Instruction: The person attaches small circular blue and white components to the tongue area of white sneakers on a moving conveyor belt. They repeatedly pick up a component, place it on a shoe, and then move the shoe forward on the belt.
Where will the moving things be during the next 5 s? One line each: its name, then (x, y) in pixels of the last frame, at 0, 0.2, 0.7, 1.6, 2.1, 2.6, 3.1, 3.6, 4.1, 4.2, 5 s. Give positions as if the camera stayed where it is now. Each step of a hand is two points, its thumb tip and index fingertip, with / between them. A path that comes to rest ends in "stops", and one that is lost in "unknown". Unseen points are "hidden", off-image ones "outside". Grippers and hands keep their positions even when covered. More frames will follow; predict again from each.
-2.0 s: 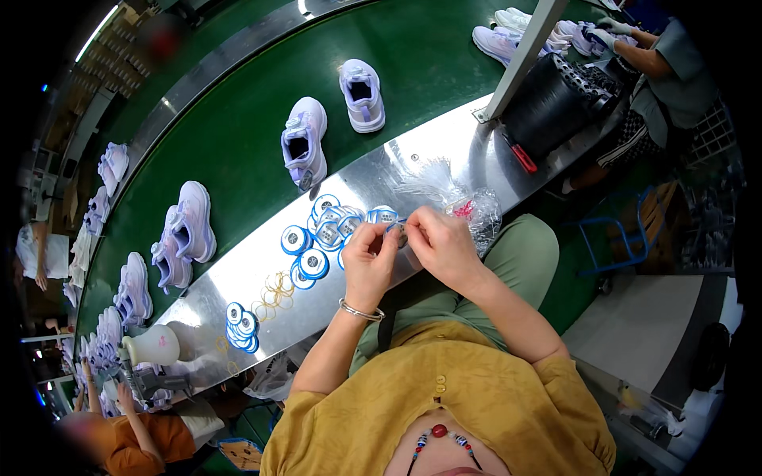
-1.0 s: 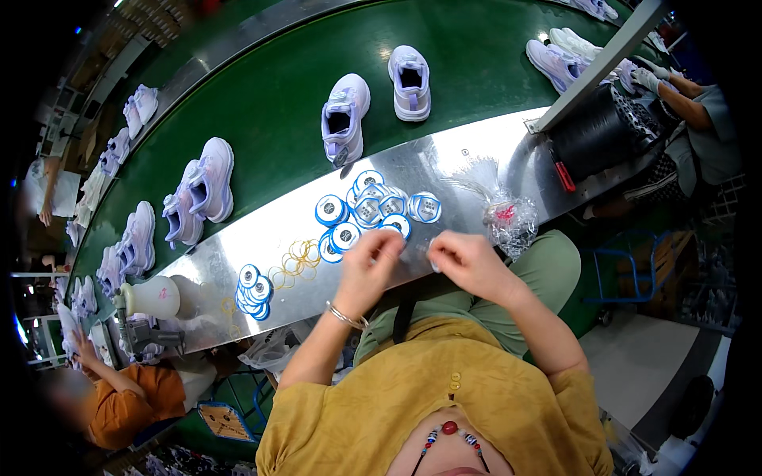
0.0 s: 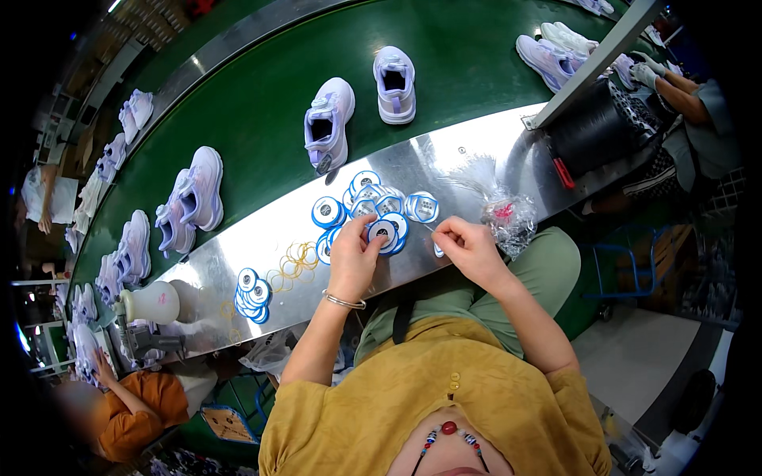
round silver tag with blue rim: (439, 246) hidden hidden hidden (495, 230) (583, 174) (566, 150) (570, 144) stops
round white tag with blue rim: (381, 234) (392, 229) (396, 225) (420, 231) (435, 236) (493, 199) (528, 164) hidden hidden hidden hidden
left hand: (386, 239)/(376, 227) (392, 231)/(385, 232) (396, 226)/(386, 226) (412, 232)/(409, 230) (429, 213)/(429, 219) (436, 145)/(433, 157) (511, 202)/(511, 182) (502, 221)/(504, 193) (504, 220)/(503, 186) (504, 219)/(503, 186) (450, 203)/(447, 190)
right hand: (436, 236)/(439, 237) (420, 231)/(421, 229) (410, 219)/(415, 222) (437, 230)/(441, 225) (449, 235)/(451, 230) (503, 192)/(506, 189) (526, 145)/(529, 150) (477, 152)/(480, 153) (476, 152)/(479, 155) (474, 153)/(478, 155) (528, 155)/(527, 156)

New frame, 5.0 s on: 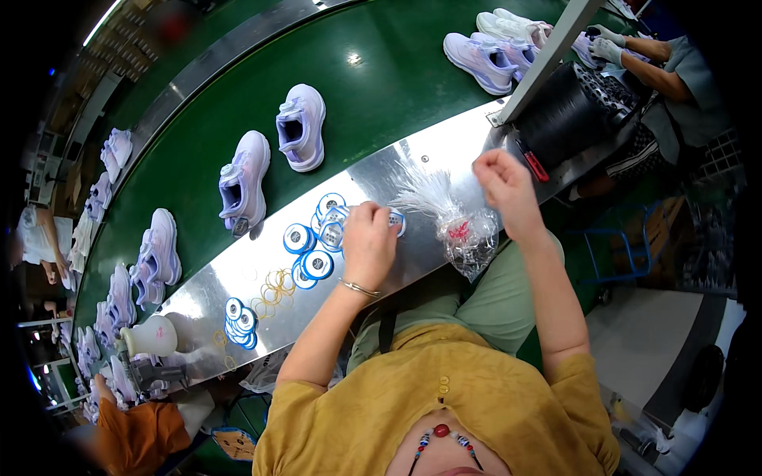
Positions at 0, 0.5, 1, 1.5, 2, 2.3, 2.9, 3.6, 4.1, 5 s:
round silver tag with blue rim: hidden hidden (383, 212) (386, 214) (401, 213) (404, 216) (429, 268) hidden hidden hidden
pile of silver tags with blue rims: (336, 228) (336, 228) (336, 228) (336, 228) (336, 228) (336, 228) (336, 228) (336, 228) (373, 206) (386, 197)
left hand: (397, 226)/(391, 214) (395, 227)/(385, 208) (388, 215)/(379, 203) (386, 212)/(378, 201) (403, 214)/(394, 204) (405, 217)/(400, 212) (418, 254)/(415, 254) (380, 239)/(364, 231) (357, 221)/(349, 206) (366, 197)/(366, 178)
right hand: (474, 167)/(473, 168) (431, 214)/(433, 214) (423, 218)/(427, 217) (422, 217)/(425, 217) (416, 207)/(420, 206) (414, 208)/(419, 208) (430, 254)/(430, 248) (418, 248)/(422, 248) (414, 202)/(415, 193) (392, 192)/(392, 180)

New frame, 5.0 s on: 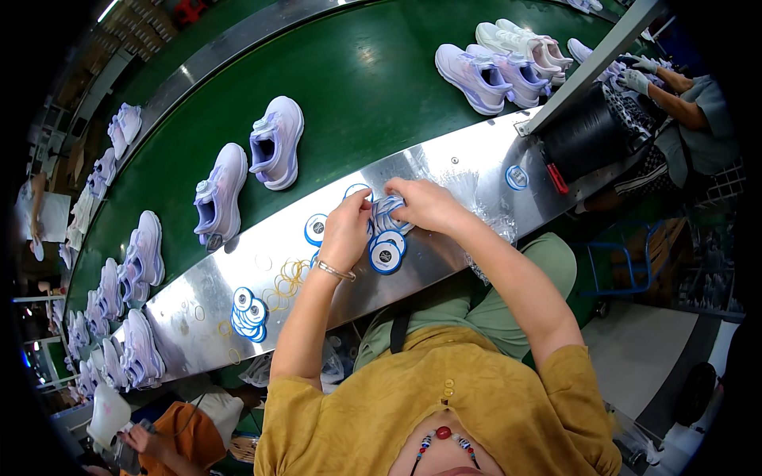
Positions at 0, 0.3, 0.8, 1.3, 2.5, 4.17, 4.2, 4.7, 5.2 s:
round silver tag with blue rim: hidden hidden (433, 230) (432, 239) (448, 245) (451, 241) (451, 240) (496, 199) (534, 163)
round white tag with blue rim: (385, 256) (385, 256) (387, 249) hidden (393, 238) (436, 234) (436, 234) (488, 197) (532, 164)
pile of silver tags with blue rims: (388, 214) (396, 210) (409, 200) stops
left hand: (367, 213)/(368, 192) (373, 229)/(366, 211) (391, 253)/(376, 234) (426, 244)/(422, 232) (392, 244)/(378, 231) (433, 217)/(433, 215) (434, 217)/(434, 215) (444, 206)/(438, 208) (461, 111)/(460, 95)
right hand: (394, 211)/(397, 197) (403, 206)/(408, 194) (435, 223)/(432, 215) (435, 221)/(427, 221) (445, 239)/(448, 239) (443, 223)/(443, 229) (444, 222)/(443, 229) (457, 220)/(455, 217) (535, 156)/(533, 156)

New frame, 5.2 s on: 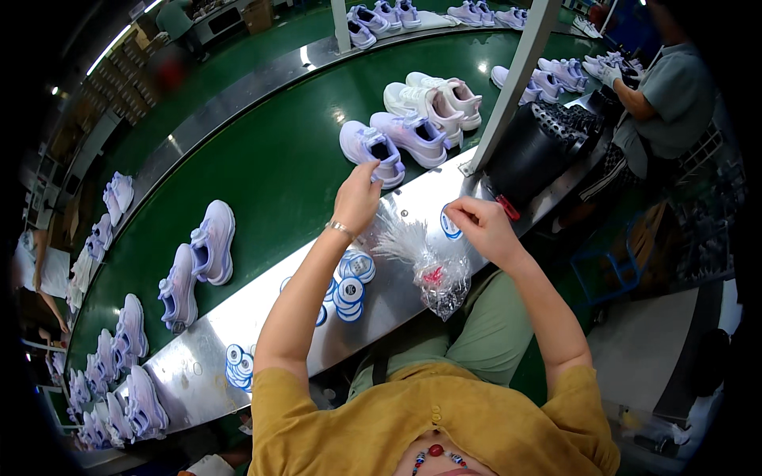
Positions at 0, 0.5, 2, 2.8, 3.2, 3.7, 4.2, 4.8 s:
lavender and white sneaker: (370, 152) (362, 159) (354, 158) (353, 160) stops
round silver tag with blue rim: (451, 223) (448, 223) hidden (369, 214) hidden hidden hidden hidden
left hand: (378, 182)/(377, 164) (356, 186)/(357, 170) (368, 184)/(368, 185) (351, 184)/(351, 183) (354, 195)/(352, 178) (355, 195)/(351, 176) stops
right hand: (451, 215)/(450, 215) (441, 213)/(440, 211) (376, 174)/(373, 177) (366, 177)/(368, 179) (364, 186)/(365, 187) (359, 189)/(360, 191) (359, 190)/(358, 183) (357, 193)/(355, 183)

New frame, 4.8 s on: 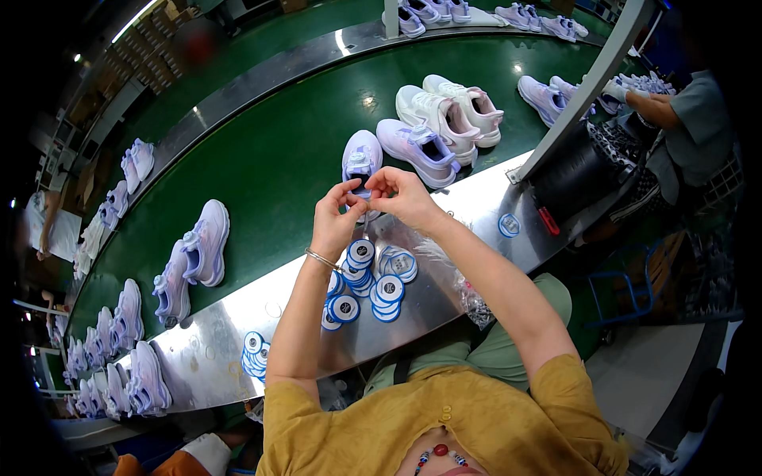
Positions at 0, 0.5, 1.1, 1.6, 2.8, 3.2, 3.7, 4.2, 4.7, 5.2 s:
lavender and white sneaker: (418, 151) (418, 151) (411, 152) (398, 159) stops
left hand: (365, 205)/(360, 182) (361, 206)/(355, 185) (362, 201)/(352, 189) (366, 212)/(351, 189) (486, 273)/(481, 247) (486, 270)/(479, 245) (488, 268)/(487, 241) (420, 272)/(402, 259) (405, 275)/(394, 267) (435, 268)/(416, 245)
right hand: (370, 203)/(369, 191) (365, 202)/(365, 191) (439, 165)/(434, 157) (466, 189)/(462, 180) (466, 207)/(469, 207) (463, 186)/(465, 191) (529, 158)/(524, 160) (505, 226)/(502, 227) (442, 254)/(443, 251) (433, 238)/(433, 224)

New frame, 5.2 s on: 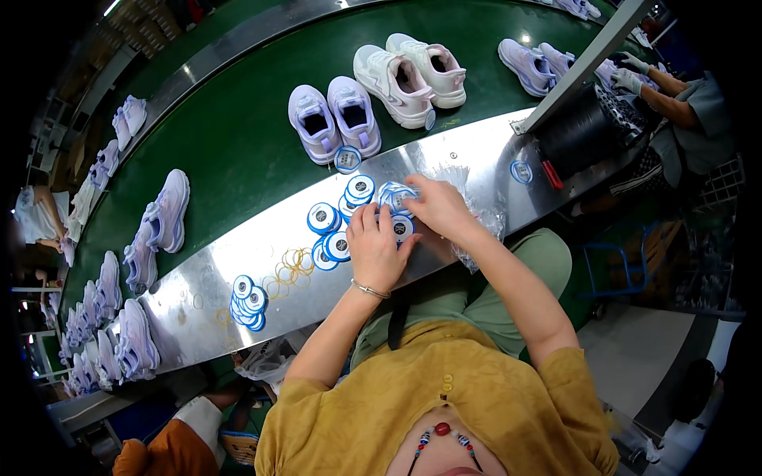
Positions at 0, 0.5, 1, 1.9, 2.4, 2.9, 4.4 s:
round silver tag with blue rim: (402, 198) (409, 196) (420, 196) (437, 215) (447, 251) (465, 245) (468, 212)
round white tag with blue rim: hidden hidden hidden hidden (404, 216) (403, 213) (421, 194)
left hand: (407, 233)/(386, 207) (389, 229)/(379, 206) (408, 202)/(406, 197) (418, 219)/(420, 214) (424, 254)/(423, 255) (406, 218)/(392, 206) (414, 192)/(407, 193)
right hand: (407, 200)/(410, 185) (415, 191)/(417, 191) (432, 195)/(430, 200) (436, 215)/(438, 214) (434, 264)/(433, 255) (448, 244)/(452, 244) (445, 203)/(450, 211)

